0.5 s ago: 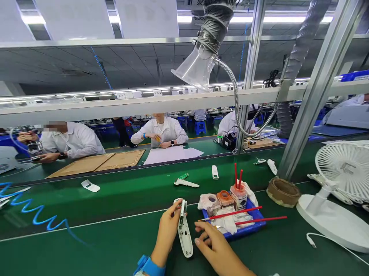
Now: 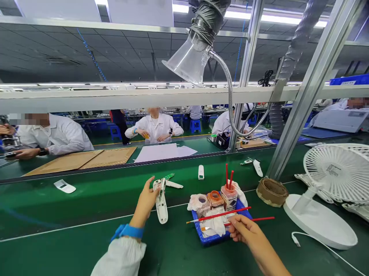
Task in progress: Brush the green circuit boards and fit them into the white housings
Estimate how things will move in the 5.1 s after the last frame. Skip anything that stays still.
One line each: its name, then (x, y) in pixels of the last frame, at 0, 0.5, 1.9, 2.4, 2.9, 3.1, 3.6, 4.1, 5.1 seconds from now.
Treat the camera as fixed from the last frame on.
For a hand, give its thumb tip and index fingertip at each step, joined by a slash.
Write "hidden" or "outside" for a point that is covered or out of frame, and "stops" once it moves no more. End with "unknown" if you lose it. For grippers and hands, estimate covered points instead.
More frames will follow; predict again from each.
red-handled brush: (220, 215) (220, 215) hidden hidden (246, 186) (240, 186) (236, 197) (243, 199) (235, 206)
white housing with green circuit board: (161, 202) (163, 185) hidden hidden hidden hidden hidden hidden hidden
white housing with green circuit board: (172, 184) (172, 184) (138, 188) (138, 206) (144, 202) (149, 201) (149, 202) (156, 212) (162, 219)
left hand: (162, 187)/(156, 178) (173, 167)/(170, 165) (142, 182)/(143, 180) (153, 189)/(158, 188) (152, 191)/(156, 189) (151, 191)/(155, 187) (152, 191)/(156, 185) (165, 196)/(169, 193) (175, 202)/(178, 197)

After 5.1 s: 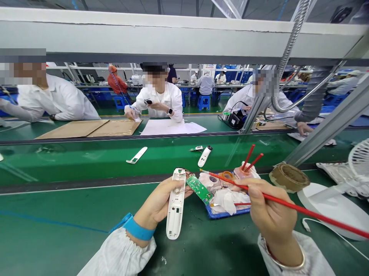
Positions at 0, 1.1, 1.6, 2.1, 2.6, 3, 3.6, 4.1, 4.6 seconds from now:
red-handled brush: (271, 198) (261, 196) (264, 198) (269, 200) (279, 178) (279, 184) (230, 171) (283, 181) (293, 181)
white housing with green circuit board: (176, 204) (190, 163) (133, 166) stops
white housing with green circuit board: (205, 156) (205, 156) (185, 144) (175, 142) (163, 173) hidden hidden (210, 202) (199, 201)
left hand: (186, 181)/(189, 176) (180, 157)/(173, 147) (198, 142)/(195, 139) (168, 147)/(166, 145) (158, 161)/(159, 158) (172, 171)/(175, 176) (180, 178)/(180, 177) (178, 178)/(179, 178) (181, 181)/(182, 181)
right hand: (248, 188)/(242, 188) (267, 186)/(268, 191) (270, 187)/(269, 193) (271, 190)/(272, 194) (275, 173)/(275, 173) (297, 190)/(306, 187) (226, 172)/(221, 176) (250, 180)/(245, 180) (252, 177)/(251, 177)

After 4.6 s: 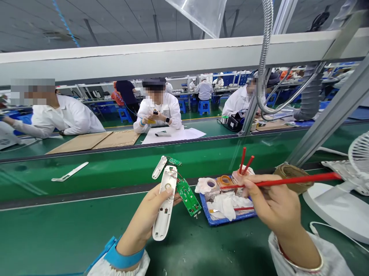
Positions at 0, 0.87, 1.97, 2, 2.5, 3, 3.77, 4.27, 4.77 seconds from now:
red-handled brush: (277, 182) hidden (247, 198) (247, 197) (238, 201) stops
white housing with green circuit board: (165, 203) (168, 207) (170, 206) (169, 207) (176, 214) (177, 209) (177, 195) stops
left hand: (175, 187)/(176, 188) (180, 189)/(181, 192) (178, 187)/(181, 188) (178, 187)/(181, 188) (184, 192)/(189, 196) (180, 201)/(184, 181) (177, 209)/(187, 189) (182, 212)/(185, 188) (186, 204)/(187, 187)

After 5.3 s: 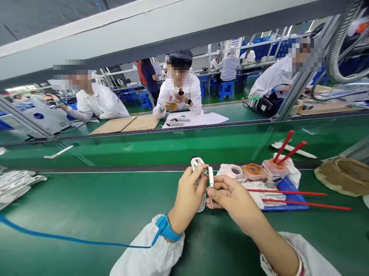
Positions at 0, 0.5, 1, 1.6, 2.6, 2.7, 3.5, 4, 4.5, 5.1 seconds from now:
white housing with green circuit board: (199, 184) (202, 183) (203, 188) (197, 187) (201, 191) (201, 191) (204, 202) (203, 201) (201, 203) (204, 204)
left hand: (203, 176)/(209, 167) (204, 176)/(211, 170) (204, 179)/(207, 172) (195, 182)/(205, 176) (202, 178)/(212, 175) (201, 178)/(212, 172) (206, 181)/(207, 164) (202, 182)/(212, 173) (201, 188)/(214, 191) (206, 186)/(209, 164)
right hand: (208, 189)/(207, 181) (203, 192)/(206, 180) (203, 195)/(206, 182) (203, 201)/(203, 187) (206, 197)/(207, 182) (206, 196)/(207, 183) (212, 194)/(211, 188) (206, 202)/(206, 190) (208, 203)/(208, 182) (216, 199)/(205, 183)

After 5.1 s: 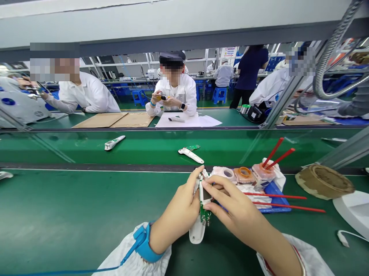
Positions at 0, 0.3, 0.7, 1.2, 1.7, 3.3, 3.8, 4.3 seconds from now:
red-handled brush: (266, 195) (266, 195) (266, 195) (266, 195) (266, 195) (266, 195) (261, 194) (289, 181)
white housing with green circuit board: (199, 207) (202, 203) (201, 208) (203, 206) (208, 205) (162, 138) stops
white housing with green circuit board: (191, 155) (191, 155) (191, 155) (191, 155) (191, 155) (138, 156) (151, 153) (185, 186)
left hand: (201, 188)/(205, 166) (204, 198)/(205, 164) (213, 199)/(217, 179) (211, 195)/(210, 169) (209, 190)/(204, 165) (141, 148)/(134, 146) (159, 147)/(156, 140) (197, 170)/(199, 164)
right hand: (210, 202)/(200, 186) (214, 199)/(203, 182) (218, 200)/(204, 185) (217, 200)/(203, 184) (214, 196)/(207, 178) (223, 231)/(216, 227) (265, 193)/(256, 191) (292, 185)/(278, 181)

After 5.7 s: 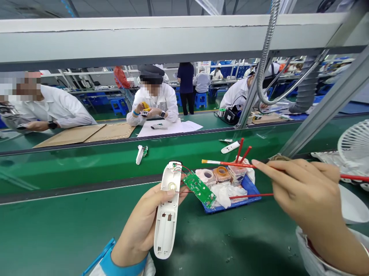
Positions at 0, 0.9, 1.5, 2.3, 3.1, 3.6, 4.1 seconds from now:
red-handled brush: (280, 169) (319, 176) (306, 178) (277, 210) (278, 209) (277, 223) hidden
white housing with green circuit board: (168, 210) (163, 152) stops
white housing with green circuit board: (231, 146) (218, 147) (195, 142) (165, 243) (163, 235) (166, 230) (168, 229)
left hand: (177, 190)/(180, 179) (220, 142)/(219, 140) (202, 149)/(200, 142) (184, 230)/(184, 227) (181, 236)/(180, 239) (181, 234)/(181, 238) (184, 233)/(180, 242)
right hand: (278, 172)/(255, 166) (319, 183)/(312, 174) (303, 184)/(301, 173) (272, 211)/(249, 213) (298, 226)/(266, 215) (282, 237)/(251, 228) unknown

